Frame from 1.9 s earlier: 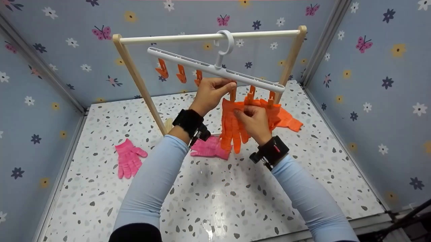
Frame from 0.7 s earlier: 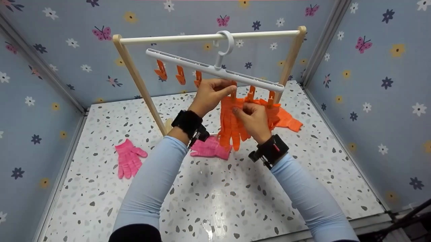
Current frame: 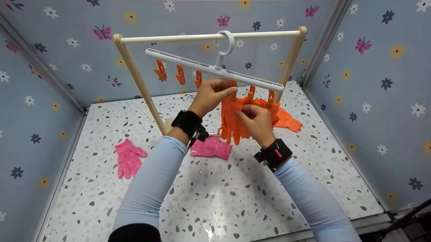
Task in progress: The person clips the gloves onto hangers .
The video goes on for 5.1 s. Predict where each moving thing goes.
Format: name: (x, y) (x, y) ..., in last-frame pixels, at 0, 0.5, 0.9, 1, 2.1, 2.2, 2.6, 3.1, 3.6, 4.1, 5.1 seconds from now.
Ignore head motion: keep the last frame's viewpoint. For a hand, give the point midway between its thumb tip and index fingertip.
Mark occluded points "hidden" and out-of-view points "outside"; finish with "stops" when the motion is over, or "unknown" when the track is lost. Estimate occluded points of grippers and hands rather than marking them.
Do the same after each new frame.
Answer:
orange knit glove: (232, 120) (232, 116) (231, 116) (231, 116) (230, 115) (230, 115) (230, 114) (230, 113) (229, 109) (227, 110) (222, 116)
left hand: (232, 85) (231, 84) (231, 84) (231, 84) (229, 85) (230, 85) (229, 85) (227, 83) (219, 79) (220, 76) (226, 76)
right hand: (232, 108) (237, 105) (242, 100) (245, 98) (266, 84) (267, 85) (268, 87) (265, 90) (263, 93) (259, 98) (237, 112)

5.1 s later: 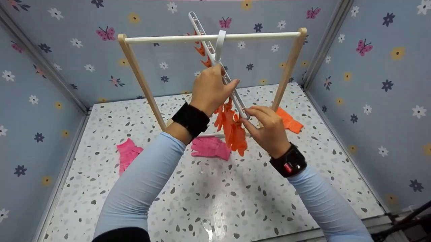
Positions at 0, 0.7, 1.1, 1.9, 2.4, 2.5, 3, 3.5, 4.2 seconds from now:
orange knit glove: (222, 116) (218, 119) (213, 114) (212, 109) (210, 105) (210, 105) (210, 107) (208, 107) (205, 108)
left hand: (226, 77) (223, 82) (216, 82) (205, 80) (201, 80) (201, 80) (196, 78) (195, 76) (194, 72)
right hand: (238, 112) (222, 118) (233, 106) (252, 82) (257, 68) (258, 65) (259, 54) (262, 52) (265, 64)

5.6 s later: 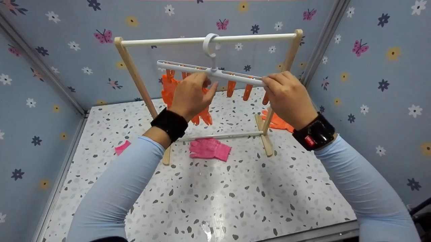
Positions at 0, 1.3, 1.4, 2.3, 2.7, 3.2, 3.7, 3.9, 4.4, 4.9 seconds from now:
orange knit glove: (205, 113) (204, 101) (204, 100) (203, 100) (204, 102) stops
left hand: (208, 83) (230, 82) stops
right hand: (258, 80) (257, 83) (257, 83) (259, 82) (261, 82) (269, 83) (270, 96) (266, 101) (257, 112) (245, 119)

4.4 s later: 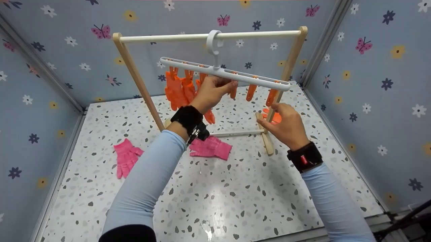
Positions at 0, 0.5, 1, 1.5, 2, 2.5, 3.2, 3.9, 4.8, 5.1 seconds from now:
pink knit glove: (211, 148) (211, 148) (211, 148) (211, 148) (211, 148) (210, 148) (210, 149) (209, 150) (220, 142) (228, 138)
right hand: (259, 110) (246, 117) (233, 126) (223, 138) (220, 146) (220, 150) (219, 149) (223, 152) (230, 135) (232, 129)

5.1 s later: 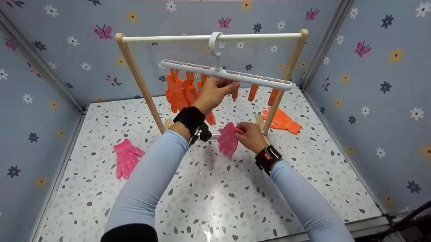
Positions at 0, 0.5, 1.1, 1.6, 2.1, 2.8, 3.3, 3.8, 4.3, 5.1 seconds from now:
pink knit glove: (228, 139) (234, 130) (236, 125) (238, 122) (239, 121) (239, 119) (236, 118) stops
left hand: (234, 81) (234, 80) (234, 79) (234, 79) (234, 78) (234, 78) (234, 78) (233, 79) (233, 80) (227, 87)
right hand: (232, 130) (234, 118) (236, 111) (237, 106) (238, 105) (237, 103) (236, 101) (233, 103) stops

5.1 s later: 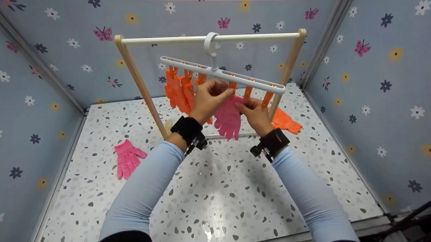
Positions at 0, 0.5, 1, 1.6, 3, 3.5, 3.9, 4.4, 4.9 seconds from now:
pink knit glove: (228, 118) (229, 117) (231, 117) (220, 98) stops
left hand: (226, 87) (235, 87) (242, 86) (245, 82) (251, 76) (252, 79) (252, 82) (251, 83) (249, 86)
right hand: (229, 101) (230, 101) (231, 102) (241, 102) (264, 89) (264, 88) (267, 90) (285, 88) (293, 93)

